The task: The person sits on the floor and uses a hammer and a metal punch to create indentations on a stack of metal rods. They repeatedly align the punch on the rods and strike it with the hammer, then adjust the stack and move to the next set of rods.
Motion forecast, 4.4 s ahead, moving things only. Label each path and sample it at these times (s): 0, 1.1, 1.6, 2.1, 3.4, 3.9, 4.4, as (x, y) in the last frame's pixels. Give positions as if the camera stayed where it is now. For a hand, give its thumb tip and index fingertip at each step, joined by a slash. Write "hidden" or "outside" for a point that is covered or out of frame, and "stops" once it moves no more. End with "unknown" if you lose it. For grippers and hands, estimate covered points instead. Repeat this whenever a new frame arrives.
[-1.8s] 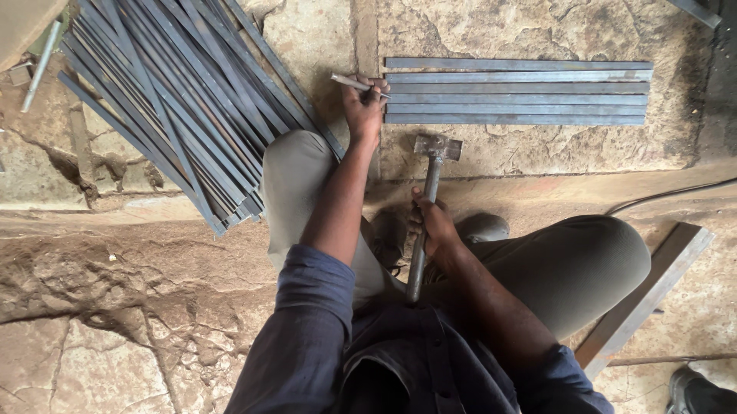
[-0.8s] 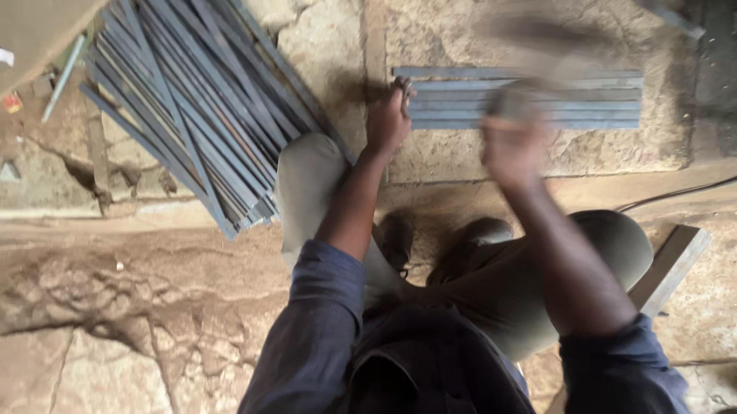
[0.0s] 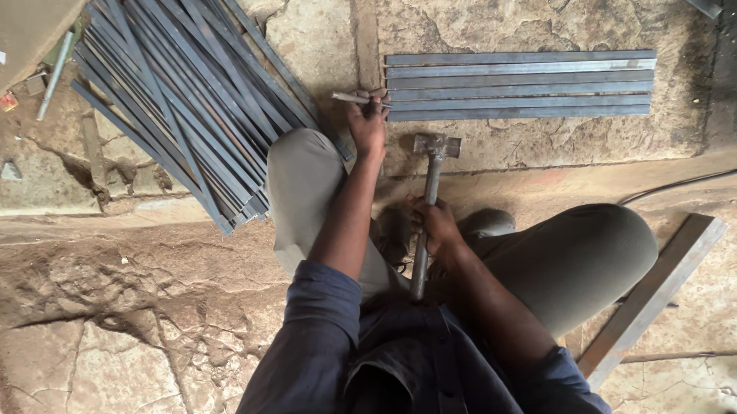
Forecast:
metal-handled hammer: (431, 195) (429, 195) (518, 162) (452, 149) (441, 180) stops
metal punch: (360, 100) (365, 97) (402, 102) (394, 110) (357, 98) (357, 99) (364, 99)
left hand: (377, 100)/(368, 95) (380, 98)/(371, 89) (406, 102)/(407, 93) (395, 104)/(393, 99) (373, 98)/(365, 93) (373, 99)/(365, 95) (381, 101)/(372, 94)
right hand: (412, 198)/(417, 203) (407, 201)/(415, 212) (511, 188)/(487, 177) (432, 166)/(442, 174) (423, 176)/(426, 184) stops

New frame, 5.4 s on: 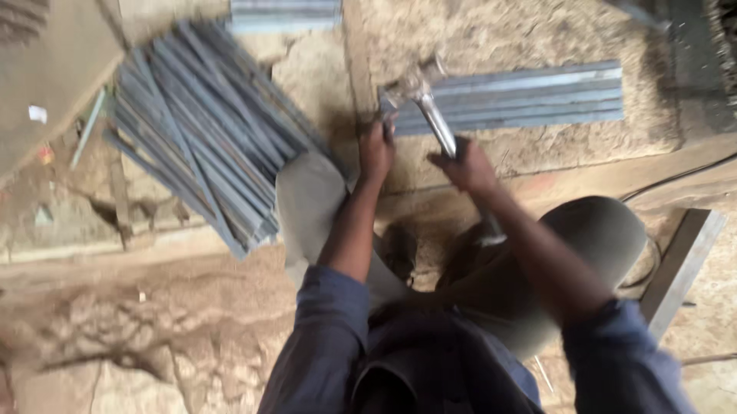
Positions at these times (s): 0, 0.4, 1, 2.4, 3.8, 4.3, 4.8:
metal-handled hammer: (446, 140) (450, 204) (476, 201) (487, 183) (527, 166) (525, 180) (519, 194)
metal punch: (388, 124) (355, 126) (316, 118) (440, 183) (474, 183) (473, 192) (464, 204)
set of six flat metal rods: (503, 100) (503, 100) (503, 100) (503, 100) (482, 110) (454, 127) (429, 146)
left hand: (388, 129)/(391, 119) (372, 121)/(362, 124) (330, 126)/(315, 118) (443, 181)/(448, 146) (448, 142)/(445, 101) (413, 157)/(410, 118) (379, 172)/(380, 130)
right hand: (429, 162)/(444, 158) (434, 192)/(442, 201) (461, 189)/(462, 197) (473, 179)/(468, 172) (505, 157)/(506, 157) (507, 167)/(506, 166) (500, 181)/(501, 180)

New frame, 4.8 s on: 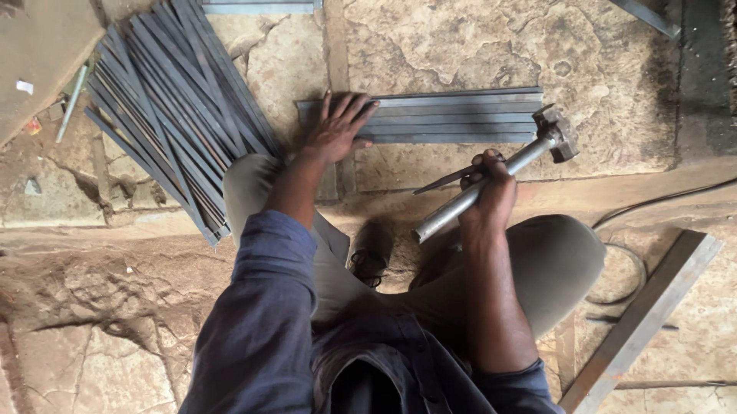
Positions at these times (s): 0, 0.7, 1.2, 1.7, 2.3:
metal-handled hammer: (507, 170) (501, 164) (497, 160) (505, 159) (496, 152)
set of six flat metal rods: (421, 118) (422, 123) (418, 118) (415, 109) (406, 105)
left hand: (371, 146)/(374, 101) (378, 161)/(375, 107) (384, 150)/(384, 98) (386, 144)/(395, 98) (345, 111)/(339, 71)
right hand: (488, 155)/(489, 155) (481, 152)/(481, 148) (478, 149)/(480, 146) (486, 148)/(488, 145) (477, 142)/(479, 138)

